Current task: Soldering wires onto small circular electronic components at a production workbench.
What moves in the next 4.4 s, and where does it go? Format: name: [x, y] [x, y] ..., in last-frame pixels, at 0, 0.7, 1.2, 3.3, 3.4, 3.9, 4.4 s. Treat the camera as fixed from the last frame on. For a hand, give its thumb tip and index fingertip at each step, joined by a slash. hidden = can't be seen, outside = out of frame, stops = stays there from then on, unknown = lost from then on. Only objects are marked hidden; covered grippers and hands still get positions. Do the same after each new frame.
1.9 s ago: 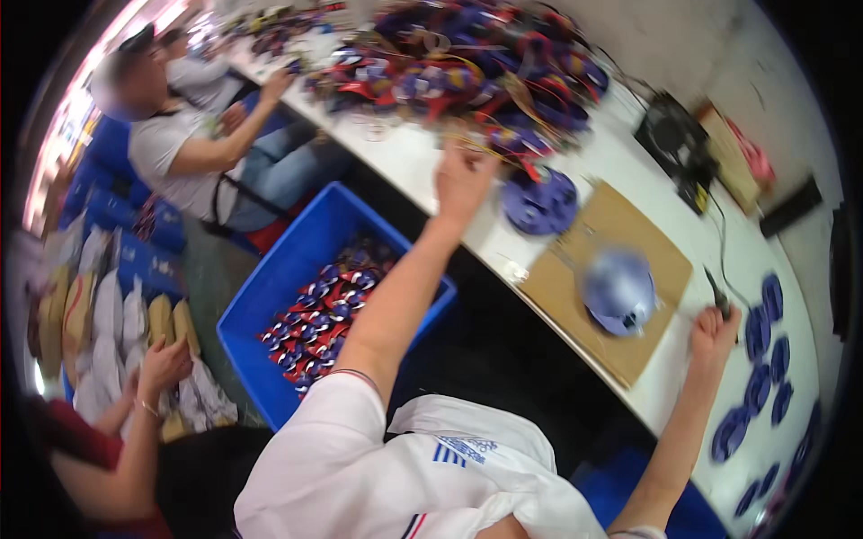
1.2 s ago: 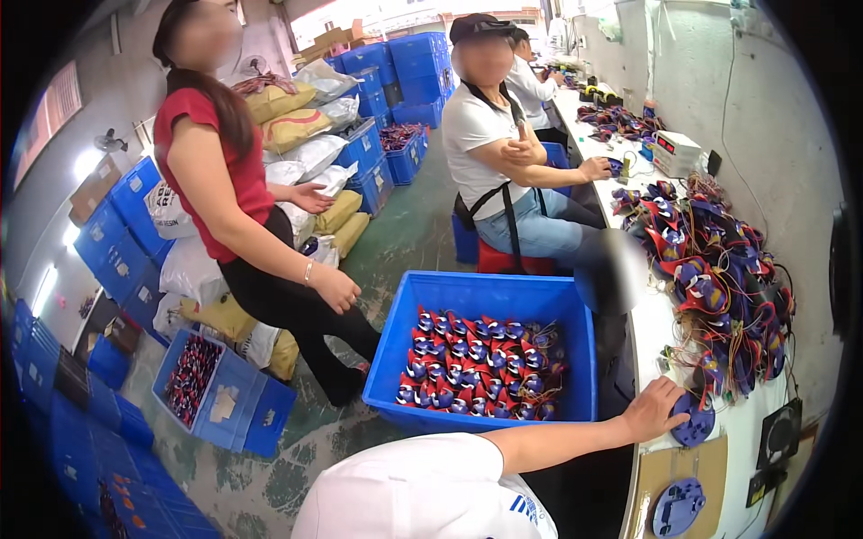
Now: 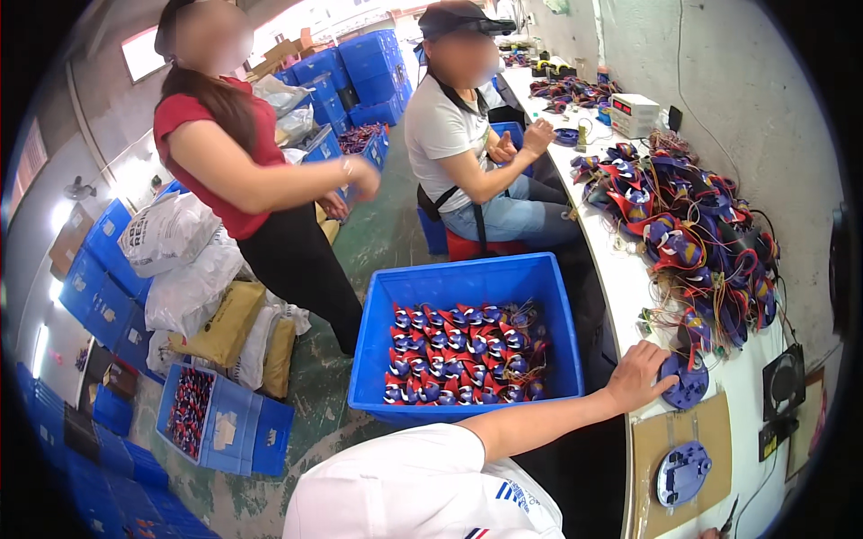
soldering iron: [727, 527] [724, 532] [723, 536] outside outside outside outside
left hand: [672, 378]/[668, 357] [666, 381]/[664, 361] [669, 382]/[669, 361] [647, 435]/[657, 424] [637, 417]/[643, 409] [630, 356]/[637, 341] [666, 414]/[672, 365]
right hand: [743, 400]/[743, 403] [732, 499]/[725, 506] [736, 517]/[726, 527] outside outside outside outside

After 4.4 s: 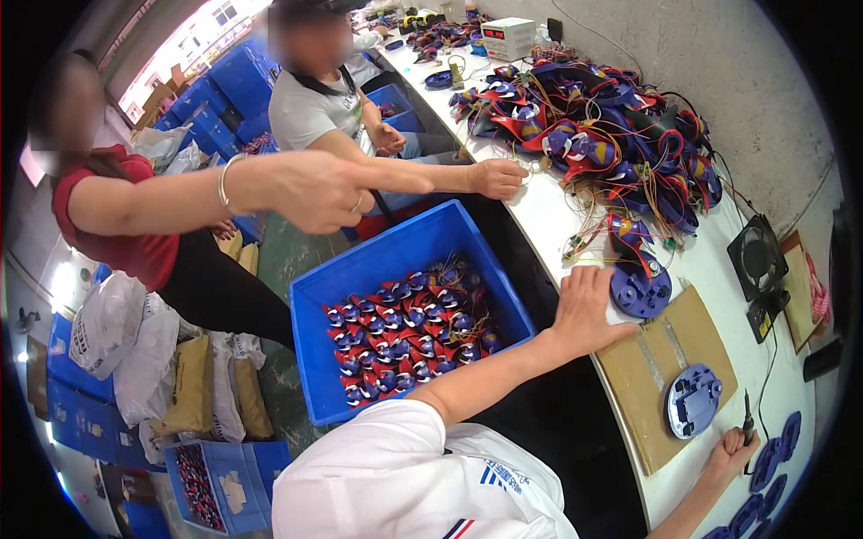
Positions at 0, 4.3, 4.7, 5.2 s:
purple round toy base with wheels: [641, 287] [641, 287] [645, 392] [653, 346]
left hand: [628, 322]/[614, 270] [615, 369]/[647, 334] [624, 414]/[676, 388] [651, 376]/[668, 310]

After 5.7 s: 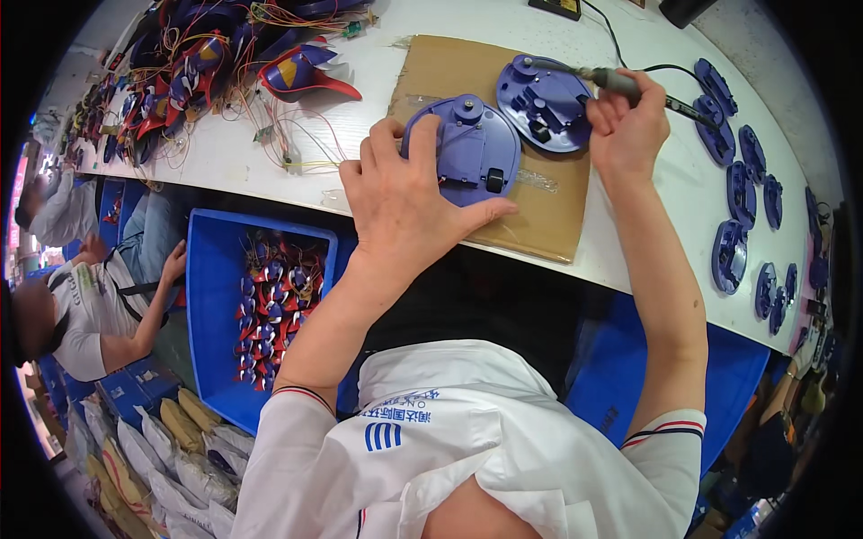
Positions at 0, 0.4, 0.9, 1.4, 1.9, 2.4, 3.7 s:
soldering iron: [618, 84] [603, 124] [587, 127] [589, 127] [586, 127] [588, 136] [555, 154]
thin red wire: [328, 129] [328, 129] [346, 123] [344, 119] [345, 119] [385, 190] [344, 166]
left hand: [473, 187]/[436, 122] [459, 145]/[450, 128] [451, 137]/[450, 137] [451, 139]/[450, 137] [450, 138]/[446, 136] [400, 172]/[394, 164] [420, 207]/[418, 205]
right hand: [634, 79]/[617, 77] [628, 110]/[608, 110] [613, 110]/[589, 113] [615, 110]/[589, 115] [611, 109]/[586, 114] [614, 118]/[588, 122] [579, 130]/[558, 137]

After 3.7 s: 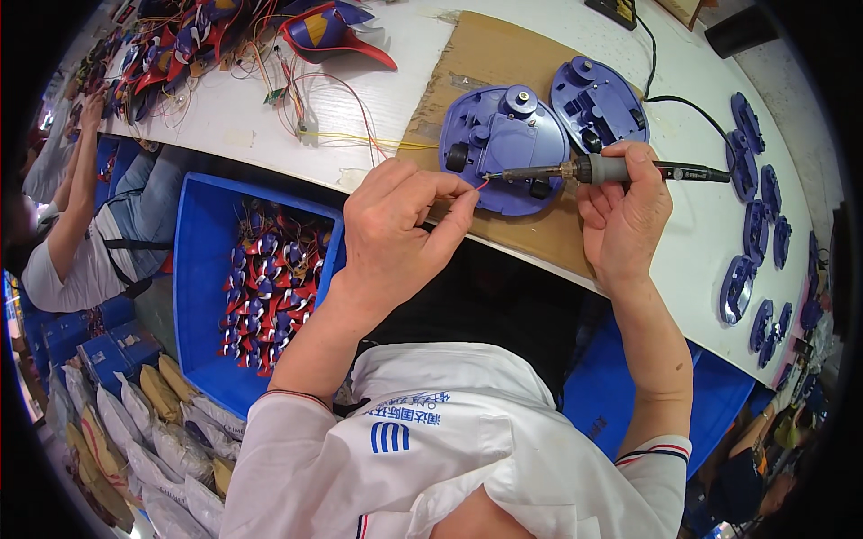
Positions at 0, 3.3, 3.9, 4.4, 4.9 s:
soldering iron: [607, 168] hidden [645, 148] [638, 149] [655, 145]
thin red wire: [375, 141] [482, 139] [481, 143] [394, 105] hidden
left hand: [455, 200]/[455, 199] [503, 132]/[500, 137] [504, 136]/[500, 142] [498, 134]/[498, 137] [515, 123]/[504, 129]

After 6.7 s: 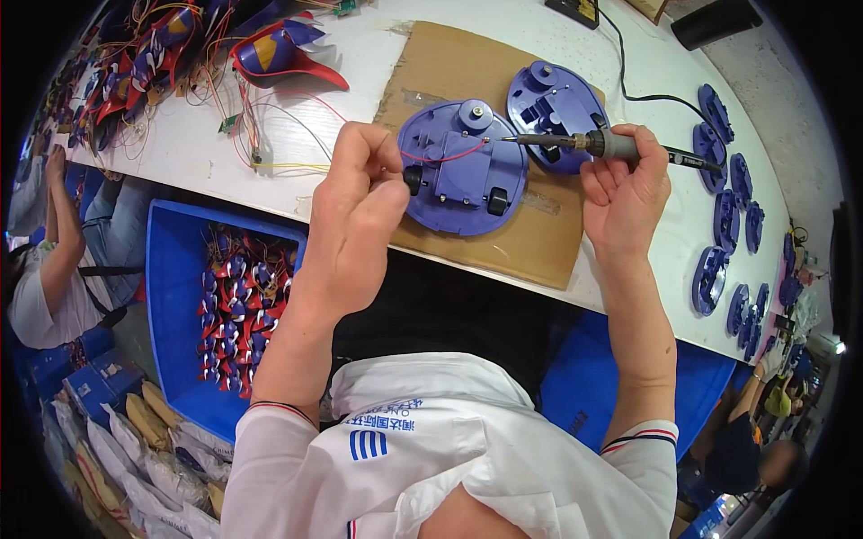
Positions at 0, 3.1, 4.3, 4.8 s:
thin red wire: [402, 154] hidden hidden [343, 124]
right hand: [642, 130]/[617, 130] [638, 130]/[615, 127] [657, 134]/[634, 131] [655, 135]/[634, 130]

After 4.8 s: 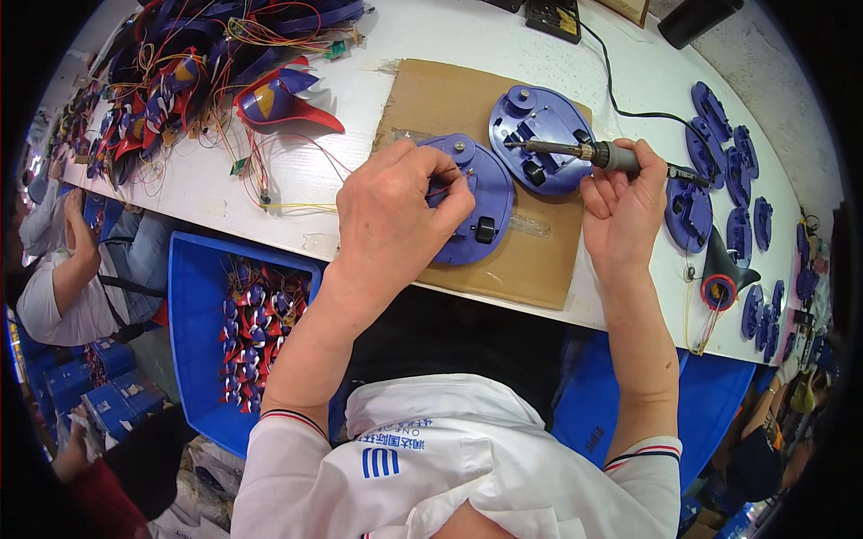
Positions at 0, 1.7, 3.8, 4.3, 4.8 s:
soldering iron: [616, 158] [554, 196] [570, 187] [607, 168] [663, 150]
thin red wire: [340, 164] [382, 184] stops
left hand: [449, 185]/[444, 186] [405, 258]/[400, 257] [414, 254]/[411, 260] unknown
right hand: [640, 145]/[618, 143] [585, 165]/[563, 175] [601, 161]/[573, 167] [634, 151]/[606, 147] [680, 138]/[661, 130]

